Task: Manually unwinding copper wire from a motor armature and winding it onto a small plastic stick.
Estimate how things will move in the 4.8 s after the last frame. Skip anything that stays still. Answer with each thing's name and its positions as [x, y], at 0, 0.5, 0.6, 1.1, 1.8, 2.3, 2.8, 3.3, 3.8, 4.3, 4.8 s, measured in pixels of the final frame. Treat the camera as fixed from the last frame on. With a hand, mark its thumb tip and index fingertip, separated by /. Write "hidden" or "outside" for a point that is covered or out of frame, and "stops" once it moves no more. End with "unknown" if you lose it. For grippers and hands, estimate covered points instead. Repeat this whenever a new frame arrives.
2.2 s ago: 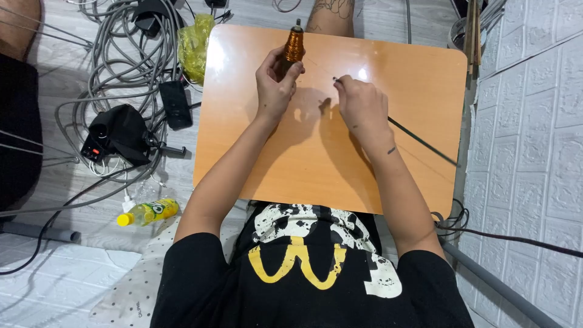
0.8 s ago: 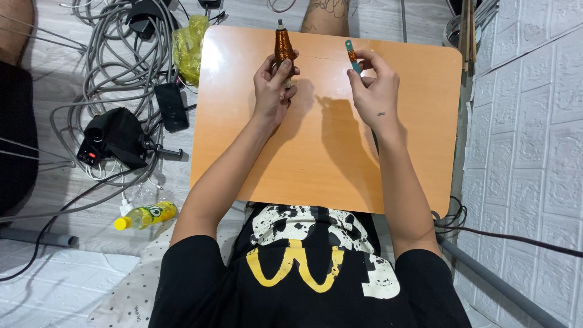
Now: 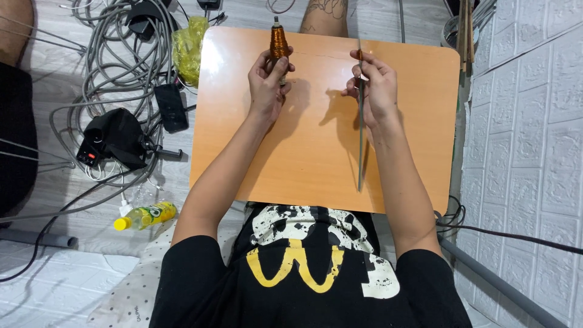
motor armature wound with copper wire: [279, 49] [253, 38] [246, 35] [258, 39] [229, 24] [199, 19] [190, 13] [187, 9] stops
thin flat green stick: [361, 115] [345, 142] [341, 138] [379, 110] [396, 114] [393, 109] [394, 103] [380, 114] [401, 121] [397, 107] [395, 118]
left hand: [286, 59]/[284, 49] [261, 47]/[256, 36] [256, 45]/[251, 32] [268, 49]/[261, 34] [239, 37]/[233, 26] [213, 25]/[203, 13] [206, 17]/[196, 7] [198, 12]/[192, 4] [201, 10]/outside [193, 15]/[187, 2] [193, 13]/[189, 6]
right hand: [363, 64]/[354, 52] [316, 100]/[309, 90] [317, 108]/[310, 94] [351, 86]/[348, 63] [334, 86]/[351, 94] [341, 83]/[355, 89] [357, 75]/[358, 80] [346, 93]/[340, 100] [356, 85]/[358, 101] [376, 65]/[374, 79] [378, 71]/[385, 70]

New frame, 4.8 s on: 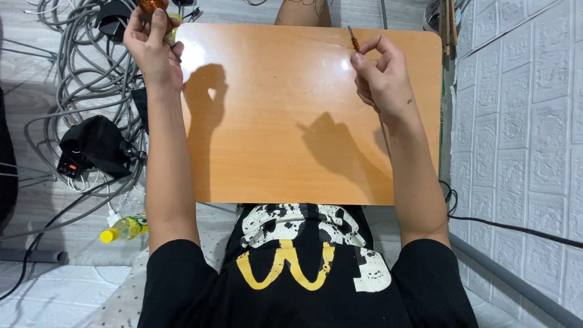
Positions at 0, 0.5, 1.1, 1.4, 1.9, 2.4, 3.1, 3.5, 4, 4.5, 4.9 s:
motor armature wound with copper wire: [151, 8] [138, 3] hidden hidden hidden hidden hidden outside outside [71, 4] [66, 1]
thin flat green stick: [376, 107] [375, 114] [368, 139] [387, 133] [408, 94] [402, 113] [422, 118] [418, 122] [419, 105] [436, 127] [435, 101]
left hand: [161, 11]/[157, 4] [151, 2]/outside outside outside [146, 47]/[142, 52] outside outside outside outside outside outside
right hand: [355, 60]/[363, 58] [370, 51]/[362, 71] [329, 99]/[331, 104] [341, 94]/[346, 93] [349, 84]/[349, 79] [352, 71]/[356, 77] [347, 102]/[351, 100] [359, 90]/[363, 98] [393, 68]/[388, 74] [376, 98]/[380, 100] [382, 91]/[381, 90]

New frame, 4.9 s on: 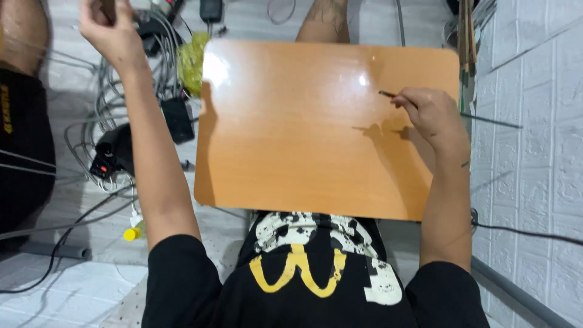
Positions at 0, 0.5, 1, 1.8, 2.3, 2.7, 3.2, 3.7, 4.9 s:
motor armature wound with copper wire: [108, 8] [133, 4] [232, 27] [300, 58] [308, 95] [321, 109] [316, 111] [306, 90] [313, 86]
thin flat green stick: [452, 111] [467, 110] [445, 122] [441, 114] [441, 114] [441, 114] [436, 116] [441, 115] [391, 115]
left hand: outside outside [239, 45]/[231, 14] [297, 76]/[300, 47] [304, 108]/[302, 86] [309, 118]/[309, 99] [300, 120]/[301, 103] [294, 99]/[292, 84] [302, 84]/[308, 75]
right hand: [399, 100]/[398, 99] [398, 94]/[398, 88] [404, 95]/[399, 86] [315, 97]/[303, 97] [331, 83]/[324, 90] [326, 125]/[320, 100] [335, 98]/[328, 96] [313, 130]/[306, 127] [323, 108]/[319, 105]

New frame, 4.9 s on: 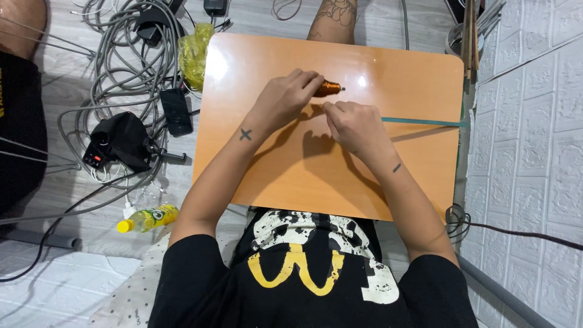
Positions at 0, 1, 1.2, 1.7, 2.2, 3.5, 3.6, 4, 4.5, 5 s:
motor armature wound with copper wire: [322, 88] [333, 114] [328, 105] [309, 80] [325, 99] [328, 112] [329, 111] [334, 120] stops
thin flat green stick: [399, 120] [395, 114] [399, 118] [393, 124] [389, 113] [388, 101] [389, 104] [394, 106] [391, 107] [396, 105]
left hand: [312, 86]/[318, 78] [328, 112]/[336, 98] [327, 110]/[331, 91] [314, 92]/[308, 67] [314, 114]/[322, 91] [324, 122]/[326, 105] [324, 121]/[325, 104] [333, 125]/[342, 111] stops
right hand: [331, 111]/[327, 108] [338, 98]/[337, 98] [339, 106]/[341, 104] [328, 110]/[327, 99] [328, 107]/[330, 107] [338, 99]/[337, 92] [338, 97]/[336, 92] [341, 97]/[337, 91] [343, 107]/[339, 102] [348, 106]/[341, 103]

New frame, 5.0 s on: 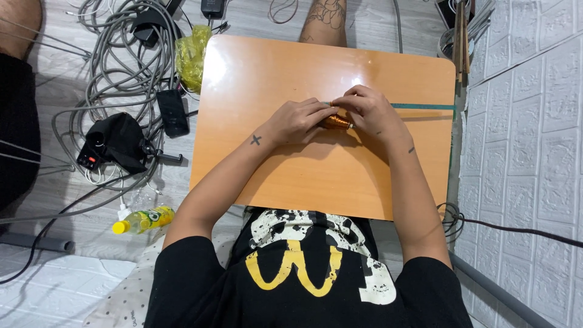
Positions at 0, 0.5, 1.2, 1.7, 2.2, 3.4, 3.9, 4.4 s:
motor armature wound with copper wire: [330, 121] [327, 112] [316, 96] [305, 77] [294, 70] [224, 26] [237, 31] [237, 27]
thin flat green stick: [391, 106] [393, 99] [386, 132] [375, 124] [381, 133] [383, 127] [405, 117] [409, 71]
left hand: [328, 126]/[338, 109] [324, 120]/[329, 101] [327, 104]/[325, 81] [313, 86]/[307, 64] [302, 81]/[295, 59] [233, 32]/[226, 17] [250, 42]/[235, 18] [247, 37]/[235, 15]
right hand: [343, 107]/[336, 104] [342, 120]/[333, 101] [341, 96]/[344, 80] [353, 88]/[343, 91] [354, 92]/[348, 104] [344, 105]/[341, 115] [363, 73]/[361, 79] [387, 33]/[386, 31]

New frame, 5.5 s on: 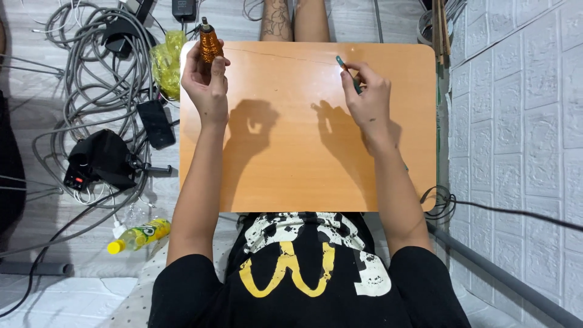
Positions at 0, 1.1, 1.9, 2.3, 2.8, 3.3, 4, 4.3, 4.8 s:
motor armature wound with copper wire: [210, 51] [190, 43] [171, 32] [174, 32] [159, 23] [176, 27] [170, 32] [160, 32] [145, 30]
thin flat green stick: [373, 113] [382, 119] [376, 106] [375, 119] [385, 122] [400, 120] [394, 108] [388, 103] [392, 119]
left hand: [223, 56]/[207, 39] [201, 47]/[195, 33] [179, 38]/[176, 27] [181, 37]/[183, 29] [169, 17]/[166, 11] [190, 28]/[182, 14] [184, 34]/[171, 18] [171, 35]/[160, 20] [154, 31]/[148, 21]
right hand: [345, 74]/[344, 68] [347, 84]/[343, 89] [347, 62]/[342, 77] [338, 85]/[333, 89] [327, 106]/[327, 110] [342, 95]/[339, 99] [354, 69]/[355, 71] [359, 66]/[350, 73] [341, 106]/[340, 113]

